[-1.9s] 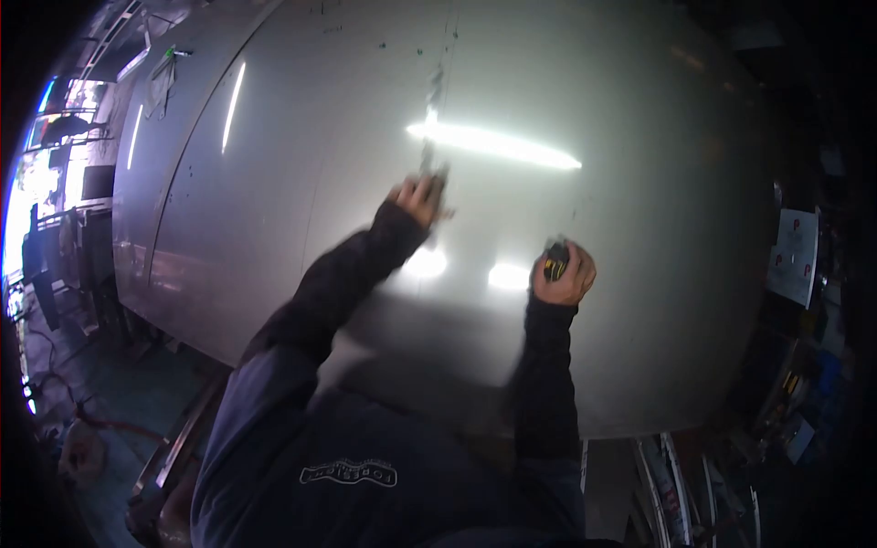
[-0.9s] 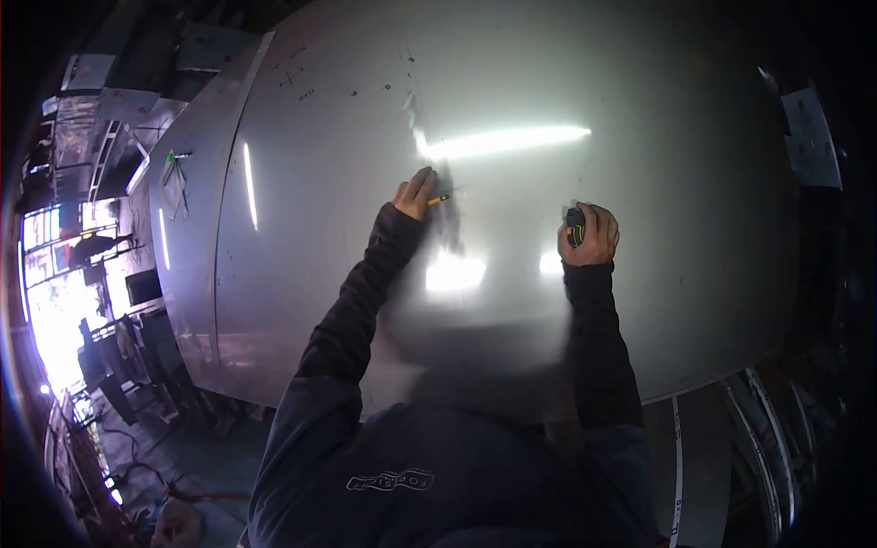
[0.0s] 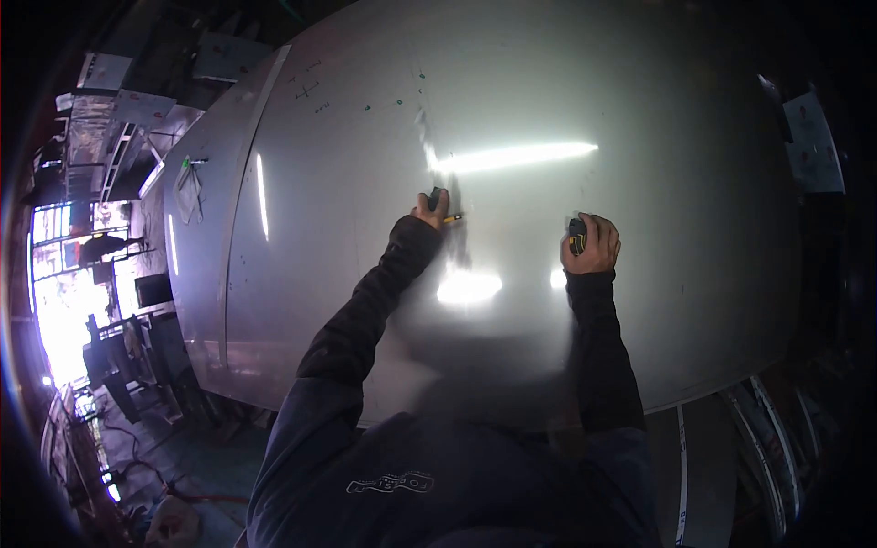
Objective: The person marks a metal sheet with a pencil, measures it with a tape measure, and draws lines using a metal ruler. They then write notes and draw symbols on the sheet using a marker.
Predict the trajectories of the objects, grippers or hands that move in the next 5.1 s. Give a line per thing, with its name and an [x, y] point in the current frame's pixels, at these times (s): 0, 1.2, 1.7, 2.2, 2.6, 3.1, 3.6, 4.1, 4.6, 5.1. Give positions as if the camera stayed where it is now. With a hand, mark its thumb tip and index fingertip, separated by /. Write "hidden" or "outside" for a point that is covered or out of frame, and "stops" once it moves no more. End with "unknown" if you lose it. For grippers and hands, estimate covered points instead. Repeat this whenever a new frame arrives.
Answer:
yellow pencil: [449, 219] [459, 172] [458, 189] [456, 173] [455, 142] [449, 149] [451, 136] [523, 155] [444, 255] [412, 220]
black and yellow tape measure: [577, 236] [577, 232] [576, 231] [574, 230] [574, 226] [573, 226] [572, 224] [572, 223] [506, 250] [441, 225]
folded sandpaper piece: [436, 197] [448, 153] [447, 166] [444, 158] [443, 125] [434, 134] [442, 118] [547, 109] [476, 60] [476, 60]
left hand: [435, 218]/[442, 191] [444, 174]/[438, 152] [446, 180]/[442, 160] [438, 165]/[436, 151] [438, 137]/[435, 124] [429, 138]/[423, 129] [434, 130]/[435, 117] [541, 159]/[533, 117] [463, 261]/[450, 236] [433, 221]/[435, 215]
right hand: [575, 234]/[584, 214] [573, 228]/[580, 212] [574, 227]/[582, 211] [571, 219]/[580, 204] [569, 220]/[576, 208] [571, 218]/[577, 205] [570, 219]/[577, 206] [569, 220]/[576, 204] [492, 259]/[501, 223] [429, 241]/[429, 194]

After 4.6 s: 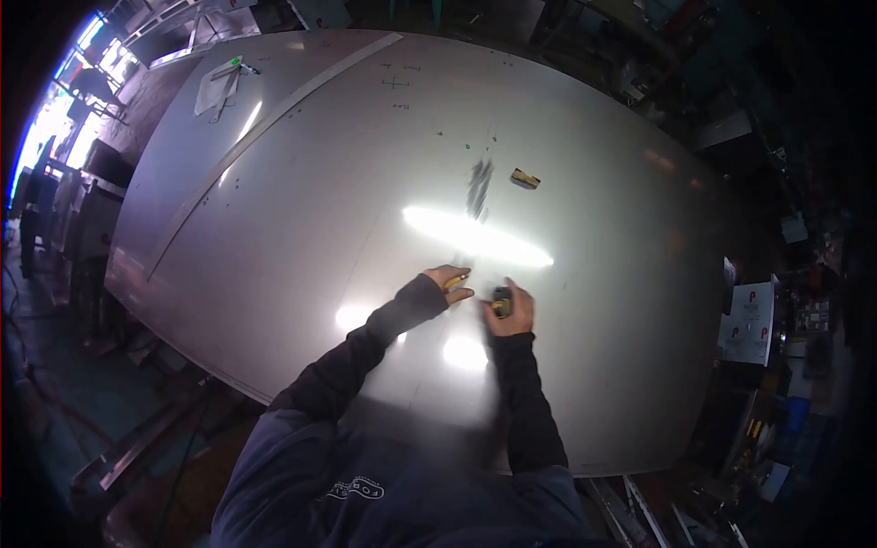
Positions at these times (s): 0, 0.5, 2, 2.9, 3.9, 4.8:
yellow pencil: [455, 282] [442, 242] [405, 130] [454, 143] [461, 152] [460, 151]
black and yellow tape measure: [502, 301] [465, 258] [541, 180] stops
left hand: [471, 293]/[466, 270] [462, 251]/[460, 249] [429, 137]/[411, 138] [475, 139]/[468, 142] [480, 152]/[468, 154] [480, 152]/[466, 153]
right hand: [486, 304]/[509, 279] [448, 265]/[470, 230] [491, 157]/[494, 156] stops

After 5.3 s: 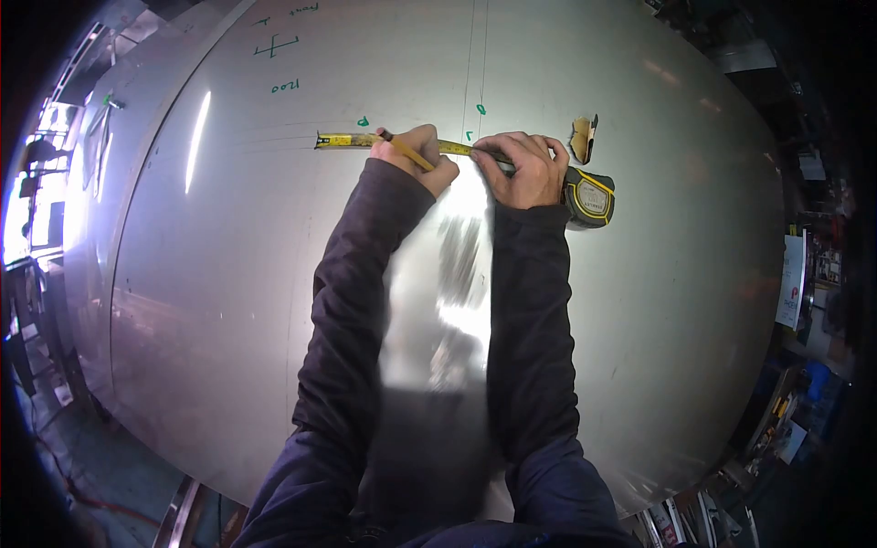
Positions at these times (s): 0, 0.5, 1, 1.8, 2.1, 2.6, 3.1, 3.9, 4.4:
yellow pencil: [410, 152] [407, 167] [408, 167] [407, 164] [406, 163] [423, 162] [419, 164] [377, 155] [406, 164]
left hand: [452, 163]/[425, 163] [432, 148]/[428, 132] [435, 152]/[429, 137] unknown

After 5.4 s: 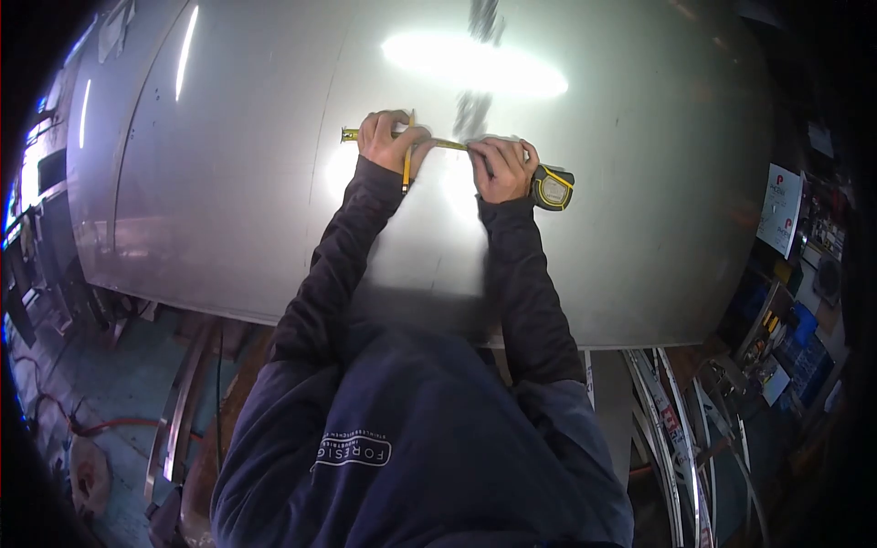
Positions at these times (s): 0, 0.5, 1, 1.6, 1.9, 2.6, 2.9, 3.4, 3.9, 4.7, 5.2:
yellow pencil: [408, 155] [410, 145] [411, 149] [412, 147] [413, 147] [433, 173] stops
left hand: [430, 146]/[424, 135] [431, 134]/[427, 124] [429, 135]/[427, 125] [434, 134]/[427, 123] [431, 131]/[429, 122] [449, 151]/[445, 146] [450, 152]/[445, 147] unknown

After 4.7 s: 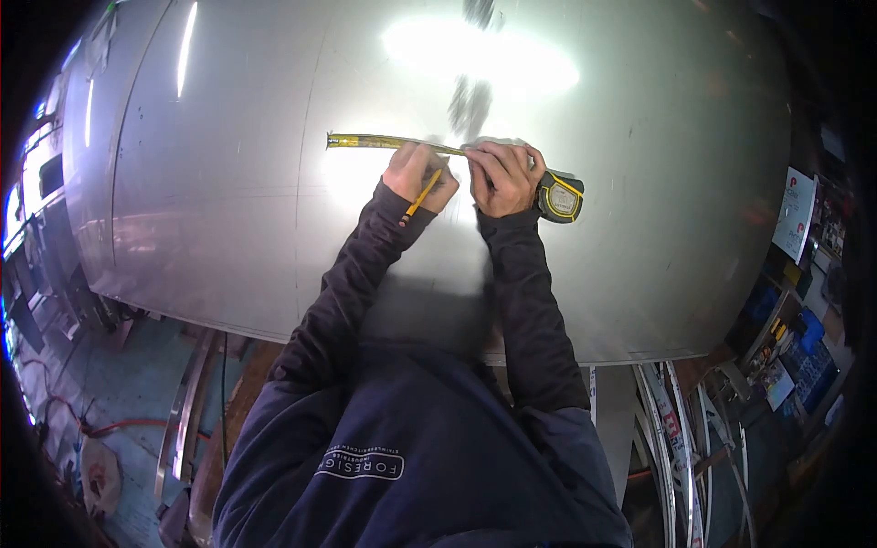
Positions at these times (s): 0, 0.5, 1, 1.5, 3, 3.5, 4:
yellow pencil: [425, 193] [427, 199] [432, 201] [433, 203] [438, 195] [434, 191] [336, 203]
left hand: [442, 170]/[435, 165] [449, 176]/[439, 172] [454, 176]/[446, 173] [451, 177]/[443, 177] [454, 172]/[447, 168] [454, 169]/[444, 168] [361, 175]/[364, 169]

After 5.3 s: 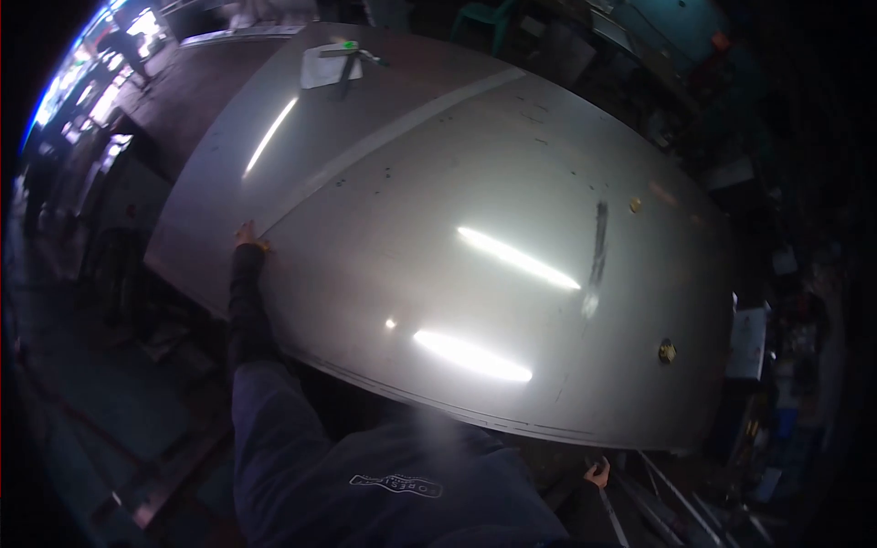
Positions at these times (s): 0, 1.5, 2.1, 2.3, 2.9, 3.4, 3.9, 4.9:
yellow pencil: [260, 247] [531, 445] [515, 487] [528, 484] [535, 457] stops
long metal ruler: [374, 140] [605, 318] [612, 336] [616, 327] [616, 299] [627, 278] [629, 278] [618, 299]
left hand: [267, 242]/[250, 220] [545, 435]/[533, 428] [526, 488]/[510, 471] [542, 480]/[525, 467] [542, 444]/[537, 449] stops
right hand: [595, 463]/[606, 454] [614, 361]/[617, 349] [592, 283]/[606, 260] [597, 268]/[608, 244] [595, 257]/[606, 232] stops

